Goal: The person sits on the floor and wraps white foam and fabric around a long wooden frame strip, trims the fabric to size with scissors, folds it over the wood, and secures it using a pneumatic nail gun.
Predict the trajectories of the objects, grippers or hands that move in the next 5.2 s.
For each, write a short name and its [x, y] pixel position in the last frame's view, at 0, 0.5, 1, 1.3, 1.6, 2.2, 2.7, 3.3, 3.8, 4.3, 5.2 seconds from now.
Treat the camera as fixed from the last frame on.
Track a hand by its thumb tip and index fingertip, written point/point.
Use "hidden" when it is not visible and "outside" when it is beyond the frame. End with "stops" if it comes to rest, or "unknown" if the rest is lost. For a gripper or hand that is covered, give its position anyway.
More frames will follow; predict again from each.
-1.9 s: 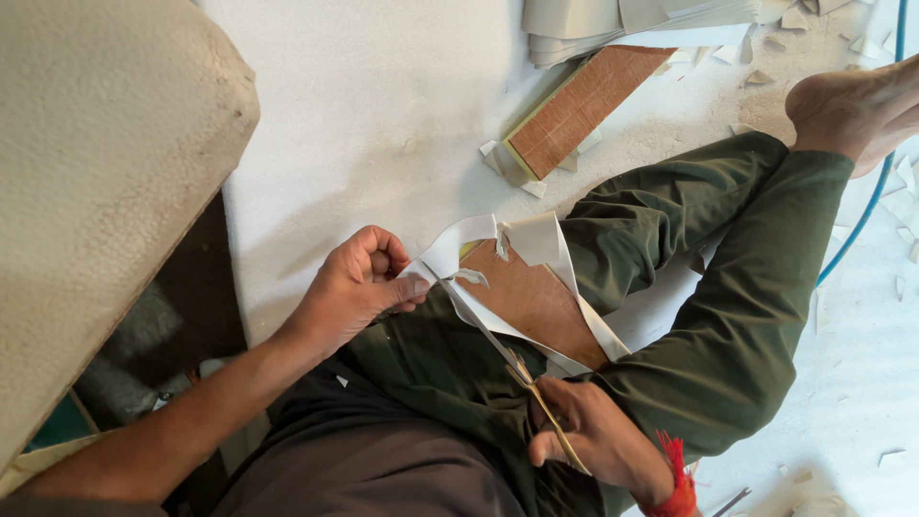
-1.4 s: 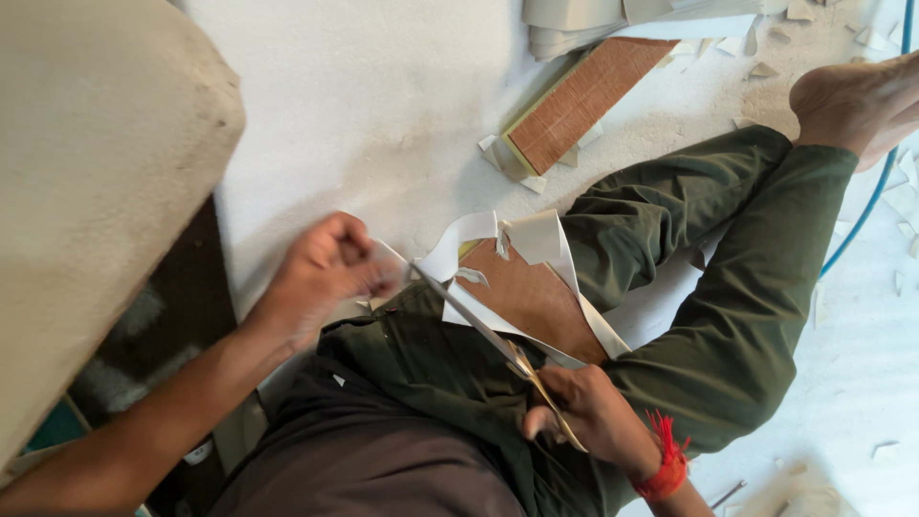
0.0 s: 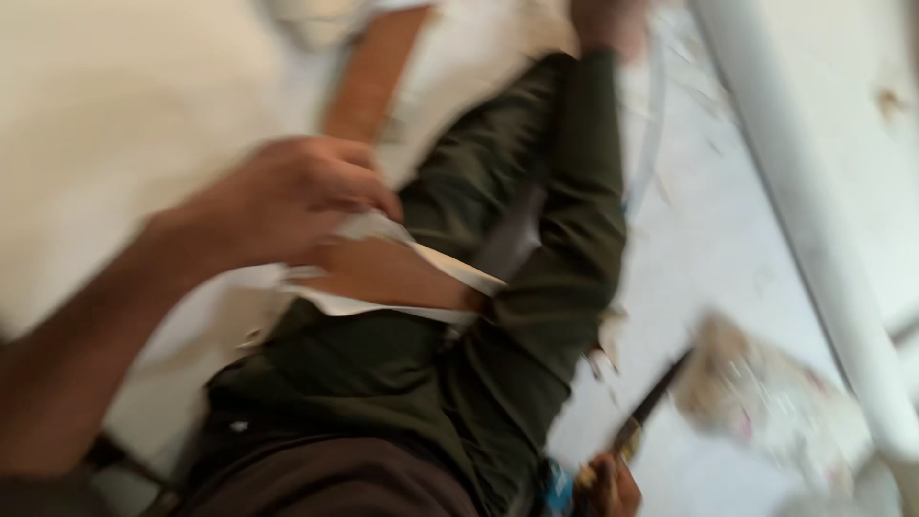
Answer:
large brass-handled scissors: [632, 427] [634, 378] [439, 363] [430, 352] [420, 342] [422, 328] [499, 357] [625, 435] [624, 431] [647, 498] [647, 498]
long wooden strip wrapped in white fabric: [424, 283] [415, 284] [417, 283] [412, 279] [416, 279] [417, 279] [366, 256] [430, 296] [437, 297] [465, 254] [463, 304]
left hand: [341, 219]/[373, 219] [352, 227]/[347, 225] [286, 265]/[293, 257] [311, 279]/[311, 270] [334, 276]/[323, 272] [329, 277]/[315, 274] [121, 214]/[76, 124] [430, 280]/[428, 258] [453, 286]/[462, 267] outside outside
right hand: [602, 440]/[610, 446] outside outside outside [461, 347]/[462, 310] [446, 382]/[464, 392] [493, 407]/[499, 412] [591, 449]/[608, 477] [601, 462]/[623, 462] [695, 506]/[706, 498] [410, 317]/[415, 296]

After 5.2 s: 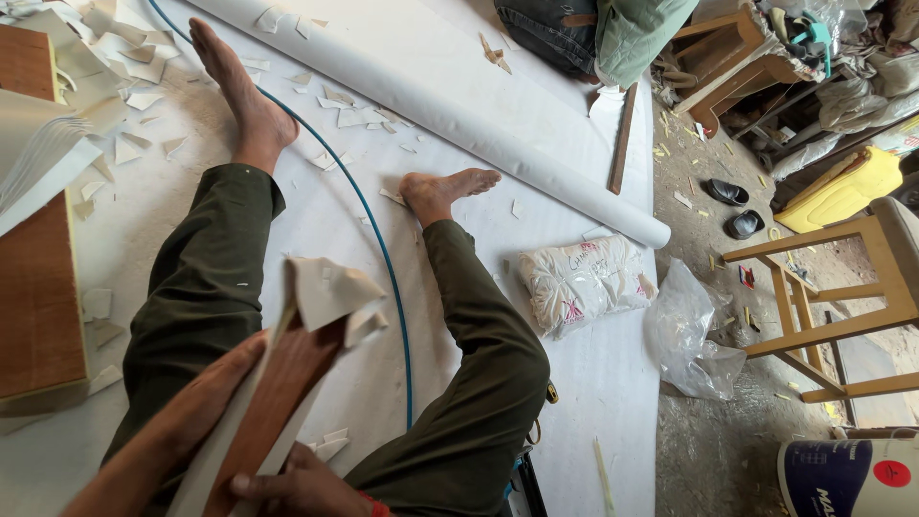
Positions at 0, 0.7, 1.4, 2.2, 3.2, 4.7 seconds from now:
large brass-handled scissors: [534, 431] [534, 431] hidden hidden [518, 423] [228, 384]
long wooden strip wrapped in white fabric: [258, 424] [278, 424] [242, 499] [213, 469] [341, 266] [117, 414]
left hand: [306, 45]/outside [313, 352]/[307, 320] [301, 353]/[311, 309] [268, 361]/[274, 312] outside [78, 421]/[7, 409]
right hand: [242, 472]/[251, 444] [319, 365]/[321, 368] [350, 351]/[349, 350] [508, 386]/[521, 372] [515, 432]/[519, 414] [316, 390]/[354, 394]

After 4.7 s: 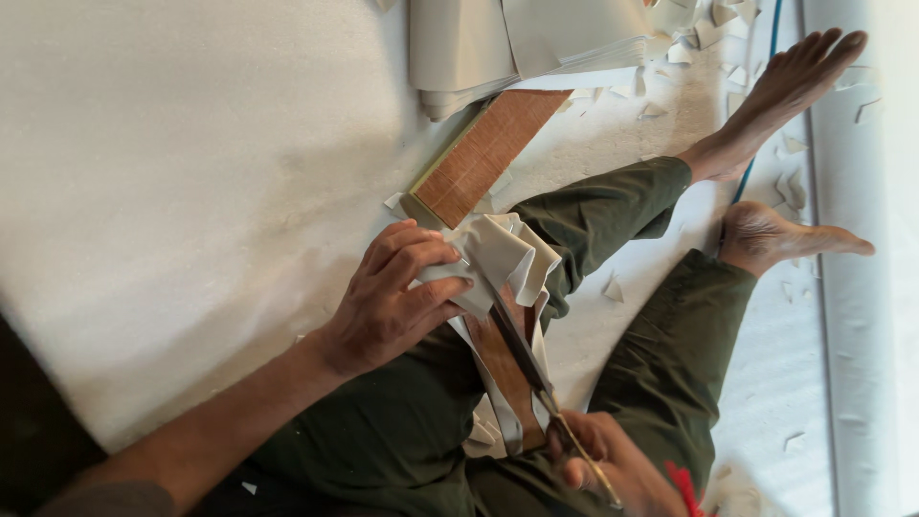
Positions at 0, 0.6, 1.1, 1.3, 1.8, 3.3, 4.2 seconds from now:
large brass-handled scissors: [543, 391] [543, 374] [541, 380] [544, 371] [537, 367] [535, 365] [575, 333]
long wooden strip wrapped in white fabric: [510, 373] [512, 347] [517, 340] [519, 338] [516, 337] [514, 349] [516, 332]
left hand: [464, 314]/[465, 285] [463, 305]/[464, 301] [448, 294]/[445, 288] [450, 293]/[447, 285] [426, 290]/[429, 285] [519, 258]/[505, 256] [518, 254]/[518, 254]
right hand: [582, 473]/[565, 463] [586, 431]/[592, 444] [569, 428]/[580, 444] [578, 418]/[580, 439] [569, 416]/[576, 434] [526, 426]/[557, 405] [576, 380]/[615, 364]

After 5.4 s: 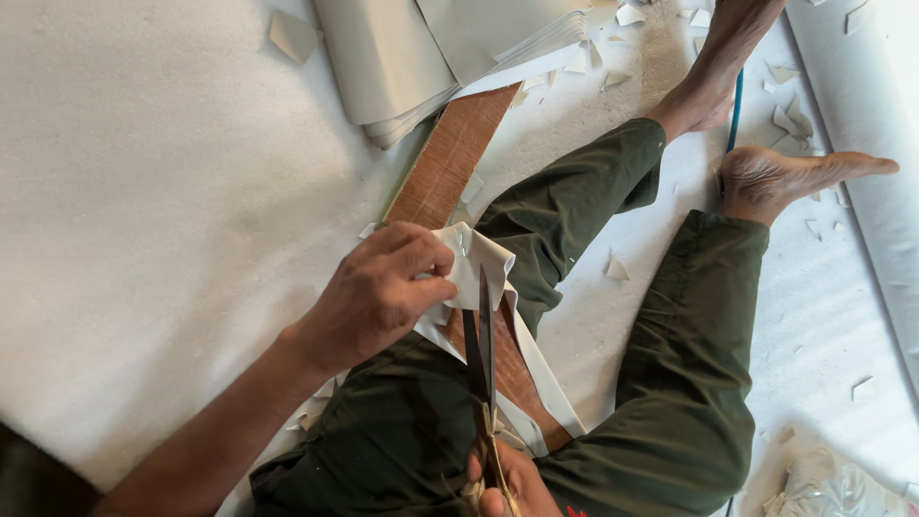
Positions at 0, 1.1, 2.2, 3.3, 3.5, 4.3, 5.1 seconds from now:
large brass-handled scissors: [487, 412] [480, 410] [482, 392] [484, 404] [492, 402] [517, 376] [533, 373]
long wooden strip wrapped in white fabric: [520, 376] [517, 368] [518, 370] [518, 376] [518, 374] [498, 360] [501, 358]
left hand: [435, 283]/[448, 288] [436, 285]/[441, 285] [419, 268]/[419, 266] [507, 271]/[506, 266] [509, 267]/[504, 260] [507, 256]/[505, 251] [441, 244]/[438, 232]
right hand: [487, 492]/[474, 478] [491, 480]/[504, 496] [488, 456]/[495, 476] [440, 473]/[483, 467] [456, 465]/[492, 457] [498, 436]/[531, 411] [516, 439]/[550, 423]

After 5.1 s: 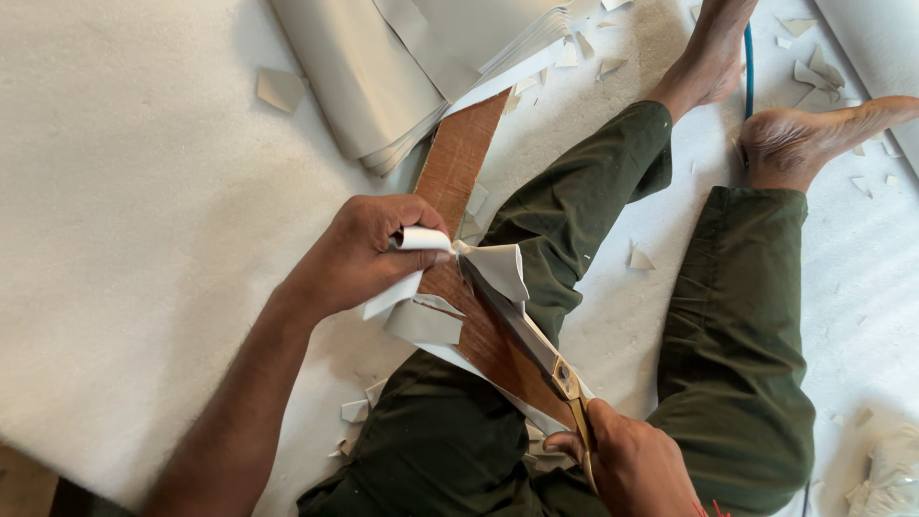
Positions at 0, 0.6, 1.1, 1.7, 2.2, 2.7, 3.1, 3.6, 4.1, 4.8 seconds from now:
large brass-handled scissors: [563, 376] [532, 423] [549, 428] [537, 454] [541, 416] [555, 424] [558, 444] [566, 459] [535, 410] [522, 402]
long wooden strip wrapped in white fabric: [517, 366] [537, 393] [526, 394] [517, 402] [528, 397] [520, 403] [551, 410] [550, 418] [539, 399] [533, 395]
left hand: [447, 261]/[442, 250] [432, 281]/[430, 262] [409, 194]/[392, 170] [446, 338]/[444, 321] [450, 296]/[447, 293] [446, 393]/[438, 408] [502, 315]/[502, 256] [487, 304]/[481, 296] [450, 315]/[456, 307] [450, 317]/[457, 314]
right hand: [552, 445]/[587, 425] [565, 497]/[567, 507] [575, 488]/[571, 489] outside [519, 495]/[561, 474] [546, 498]/[576, 495] outside/[583, 509] [576, 496]/[569, 481] [569, 489]/[553, 484] [561, 469]/[546, 491]

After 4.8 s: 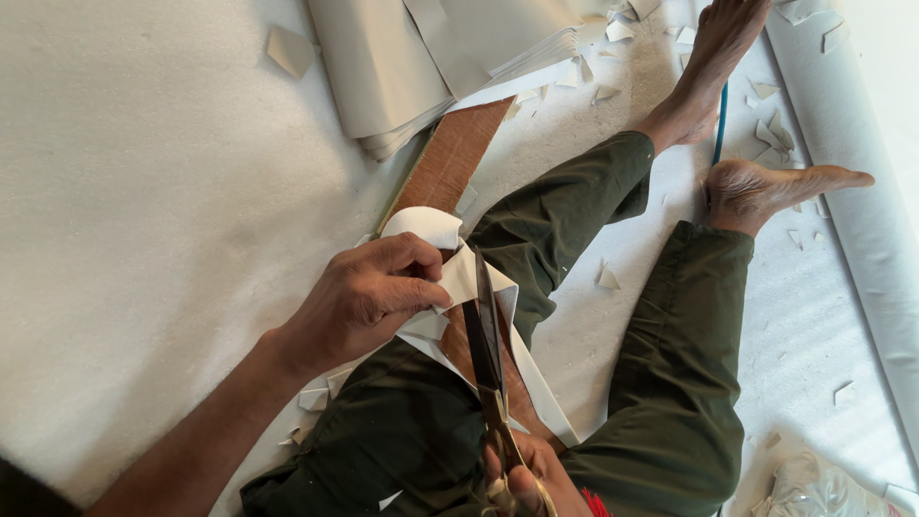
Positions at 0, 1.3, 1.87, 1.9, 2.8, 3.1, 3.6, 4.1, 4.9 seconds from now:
large brass-handled scissors: [492, 398] [514, 465] [489, 461] [488, 458] [462, 417] [463, 416] [472, 415] [496, 467] [526, 436]
long wooden strip wrapped in white fabric: [514, 391] [500, 394] [491, 395] [491, 396] [487, 386] [485, 385] [482, 385] [491, 395] [497, 396]
square white fabric offcut: hidden hidden hidden hidden [431, 303] [431, 303] [431, 303] [453, 305] outside
left hand: [440, 307]/[449, 304] [354, 332]/[345, 312] [401, 321]/[394, 310] [402, 322]/[397, 311] [409, 329]/[400, 326] [410, 327]/[401, 324] [406, 328]/[399, 325] [441, 339]/[428, 311] [459, 318]/[450, 287]
right hand: [527, 464]/[505, 486] [526, 513]/outside [497, 500]/[489, 509] [493, 495]/[488, 507] [433, 481]/[469, 484] [439, 479]/[467, 481] [443, 468]/[475, 475] outside [537, 498]/[539, 501]

